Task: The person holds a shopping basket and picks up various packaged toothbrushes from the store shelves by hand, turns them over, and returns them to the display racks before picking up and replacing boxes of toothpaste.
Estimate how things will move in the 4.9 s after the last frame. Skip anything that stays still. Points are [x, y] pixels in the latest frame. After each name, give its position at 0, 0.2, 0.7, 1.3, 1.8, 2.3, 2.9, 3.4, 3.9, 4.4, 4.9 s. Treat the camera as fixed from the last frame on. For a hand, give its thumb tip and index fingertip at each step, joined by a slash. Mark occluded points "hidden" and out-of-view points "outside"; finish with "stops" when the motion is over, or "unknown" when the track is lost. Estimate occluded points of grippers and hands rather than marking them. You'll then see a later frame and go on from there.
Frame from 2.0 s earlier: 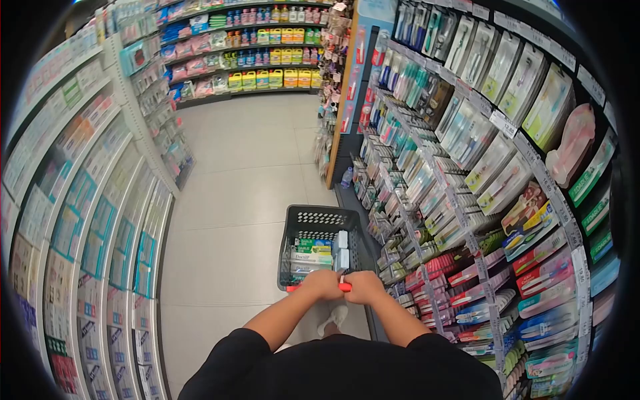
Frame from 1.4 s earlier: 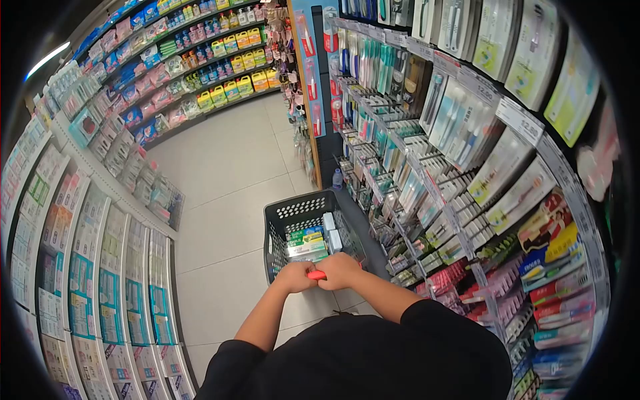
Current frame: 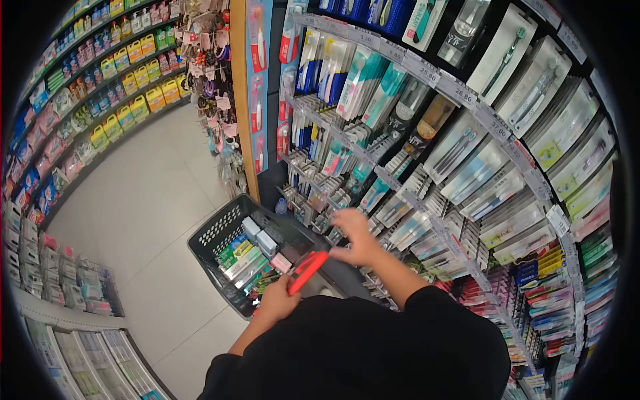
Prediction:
dark shopping basket with red handle: [252, 256] [252, 253] [252, 251] [248, 248] [246, 250] stops
gold and black toothbrush pack: [431, 123] [431, 123] [427, 117] [425, 139] [337, 205] [265, 254] [273, 250] [258, 238] [260, 248] stops
left hand: [299, 293]/[292, 283] [297, 288]/[290, 281] [296, 285]/[288, 280] [297, 287]/[288, 281] [299, 282]/[290, 282] [288, 287]/[278, 279] [295, 288]/[282, 283] [284, 273]/[274, 269] [285, 281]/[264, 265] [287, 278]/[257, 263] [283, 284]/[259, 265]
right hand: [332, 249]/[336, 223] [408, 155]/[423, 150] [418, 126]/[439, 126] [438, 142]/[433, 138] [348, 205]/[346, 206] [274, 257]/[272, 253] [282, 257]/[278, 252] [284, 254]/[277, 248] [286, 275]/[273, 255] [285, 281]/[269, 271] [281, 263]/[269, 261]

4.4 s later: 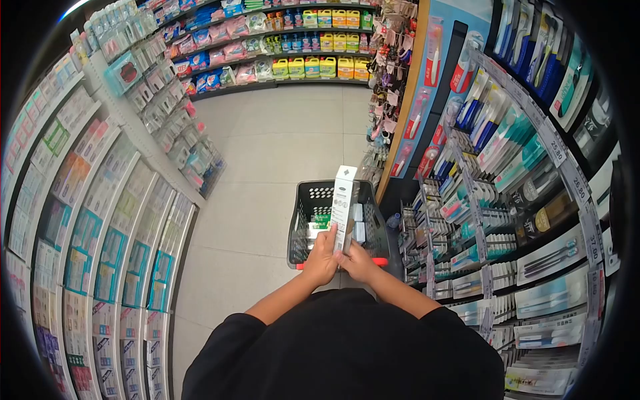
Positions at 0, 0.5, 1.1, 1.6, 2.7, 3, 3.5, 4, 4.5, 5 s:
gold and black toothbrush pack: [341, 209] [343, 215] [343, 216] [346, 223] [466, 178] [494, 187] [481, 166] stops
silver and black toothbrush pack: [535, 190] [535, 190] [535, 190] [535, 190] [535, 190] [535, 190] [535, 185] [524, 180] [496, 194] [352, 209]
left hand: [340, 253]/[330, 224] [334, 255]/[329, 227] [330, 250]/[328, 224] [333, 246]/[339, 236] [350, 254]/[349, 249] [349, 258]/[347, 251] [347, 263]/[347, 253] [349, 259]/[349, 251] [353, 259]/[352, 252] [346, 253]/[345, 244]
right hand: [336, 253]/[333, 237] [346, 241]/[340, 232] [346, 242]/[339, 234] [341, 251]/[344, 230] [523, 222]/[535, 218] [528, 217]/[547, 229] [507, 194]/[535, 207] [510, 189]/[514, 192] [489, 222]/[491, 207] [358, 245]/[356, 237]

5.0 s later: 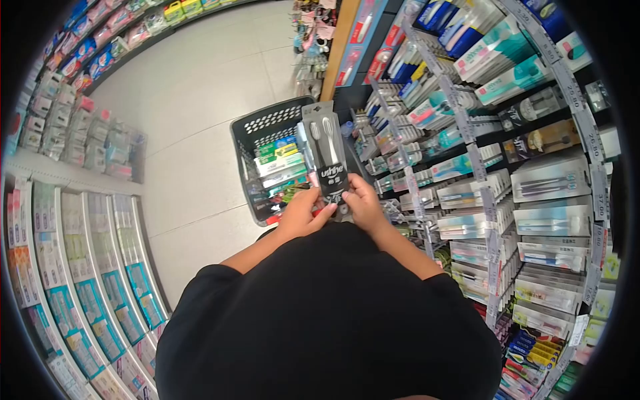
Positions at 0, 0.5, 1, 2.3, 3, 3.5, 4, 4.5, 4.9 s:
dark shopping basket with red handle: [284, 160] [284, 160] [284, 160] [284, 160] [284, 160] [284, 160] [298, 156] [295, 159] [292, 159]
silver and black toothbrush pack: [327, 155] [327, 155] [330, 154] [287, 163] [294, 159] [341, 158] [490, 123] [527, 124] [527, 119]
left hand: [333, 209]/[326, 196] [321, 203]/[319, 194] [322, 201]/[321, 192] [308, 193]/[303, 174] [306, 189]/[305, 173] [323, 205]/[319, 168] [326, 207]/[326, 184] [326, 208]/[326, 193] [326, 212]/[325, 199]
right hand: [343, 193]/[336, 184] [332, 205]/[331, 181] [336, 208]/[332, 180] [312, 222]/[311, 191] [316, 219]/[319, 187] [320, 212]/[330, 177] [470, 146]/[476, 137] [516, 136]/[521, 130] [515, 131]/[520, 125]

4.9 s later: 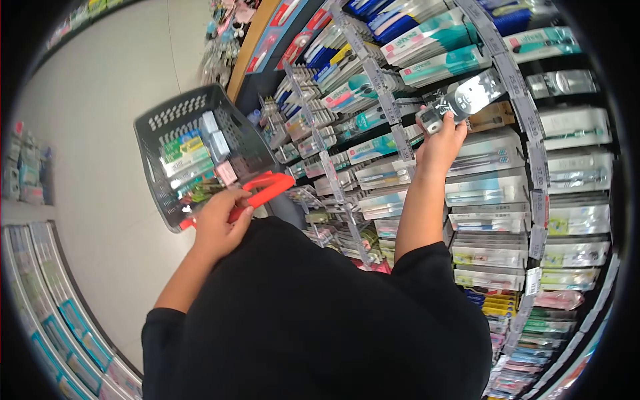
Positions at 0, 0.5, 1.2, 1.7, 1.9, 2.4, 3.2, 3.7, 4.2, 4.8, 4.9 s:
dark shopping basket with red handle: [201, 155] [199, 160] [194, 161] [194, 162] [196, 161] [203, 155] [217, 150] [211, 146] [209, 148] [205, 152] [204, 153]
silver and black toothbrush pack: [461, 101] [464, 99] [463, 99] [473, 110] [467, 101] [459, 92] stops
clear and teal twin toothbrush pack: [362, 122] [362, 122] [362, 122] [362, 122] [362, 122] [362, 122] [362, 122] [361, 118] [356, 130] [344, 136] [337, 135]
left hand: [249, 210]/[246, 196] [247, 213]/[245, 199] [242, 212]/[240, 199] [239, 213]/[238, 200] [240, 213]/[240, 200] [250, 211]/[246, 198] [269, 209]/[254, 198] stops
right hand: [450, 112]/[453, 107] [452, 109]/[455, 105] [451, 106]/[451, 102] [466, 124]/[462, 119] [458, 107]/[454, 104] [411, 144]/[421, 135] [348, 134]/[358, 139] [354, 118]/[358, 128] [361, 129]/[356, 133] [340, 143]/[335, 149] [331, 143]/[326, 150]

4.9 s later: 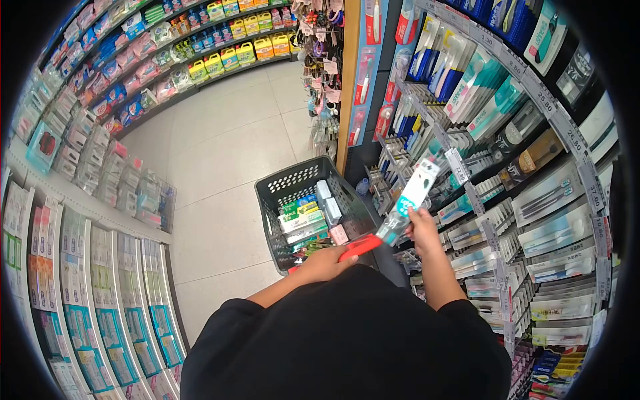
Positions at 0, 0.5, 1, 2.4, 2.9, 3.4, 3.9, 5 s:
dark shopping basket with red handle: [310, 215] [310, 218] [310, 218] [310, 218] [310, 218] [310, 218] [310, 218] [343, 211]
clear and teal twin toothbrush pack: [410, 200] [336, 211] [326, 204] [332, 205] [330, 216] [307, 210] [318, 213] [440, 209]
left hand: [355, 260]/[348, 251] [334, 249]/[329, 239] [329, 245]/[327, 229] [329, 245]/[322, 226] [331, 250]/[313, 224] [292, 237]/[318, 239] [295, 237]/[322, 239] [344, 254]/[342, 243]
right hand: [409, 207]/[406, 213] [342, 223]/[338, 223] [338, 238]/[336, 233] [339, 243]/[340, 238] [332, 250]/[334, 240] [335, 254]/[324, 245] [339, 252]/[333, 232] [428, 223]/[430, 215]

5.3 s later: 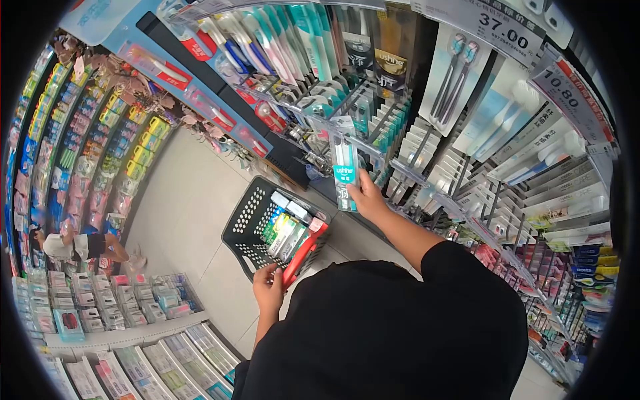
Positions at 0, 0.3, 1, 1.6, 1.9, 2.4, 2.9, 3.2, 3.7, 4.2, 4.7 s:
dark shopping basket with red handle: [276, 228] [282, 225] [281, 228] [281, 234] [286, 239] [295, 240] [280, 242] [269, 241] [262, 244] [250, 255] [245, 260]
clear and teal twin toothbrush pack: [345, 168] [339, 166] [349, 141] [349, 141] [349, 141] [349, 141] [349, 141] [349, 141] [349, 141] hidden hidden
white and teal single toothbrush pack: hidden hidden hidden hidden hidden hidden [373, 169] [372, 152] [352, 182] [297, 220] [272, 243]
left hand: [279, 271]/[275, 266] [278, 270]/[275, 268] [278, 269]/[275, 268] [283, 266]/[283, 267] [282, 268]/[284, 271] [292, 290]/[289, 290] [287, 296]/[284, 290] [288, 299]/[285, 289] [285, 298]/[281, 287] [280, 285]/[279, 282] [282, 293]/[283, 283]
right hand: [348, 186]/[348, 174] [341, 184]/[343, 170] [344, 198]/[357, 187] [354, 259]/[360, 253] [359, 260]/[365, 253] [373, 251]/[377, 247] [369, 165]/[386, 152] [381, 150]/[391, 146] [364, 179]/[364, 178] [305, 214]/[304, 211] [284, 232]/[279, 232]

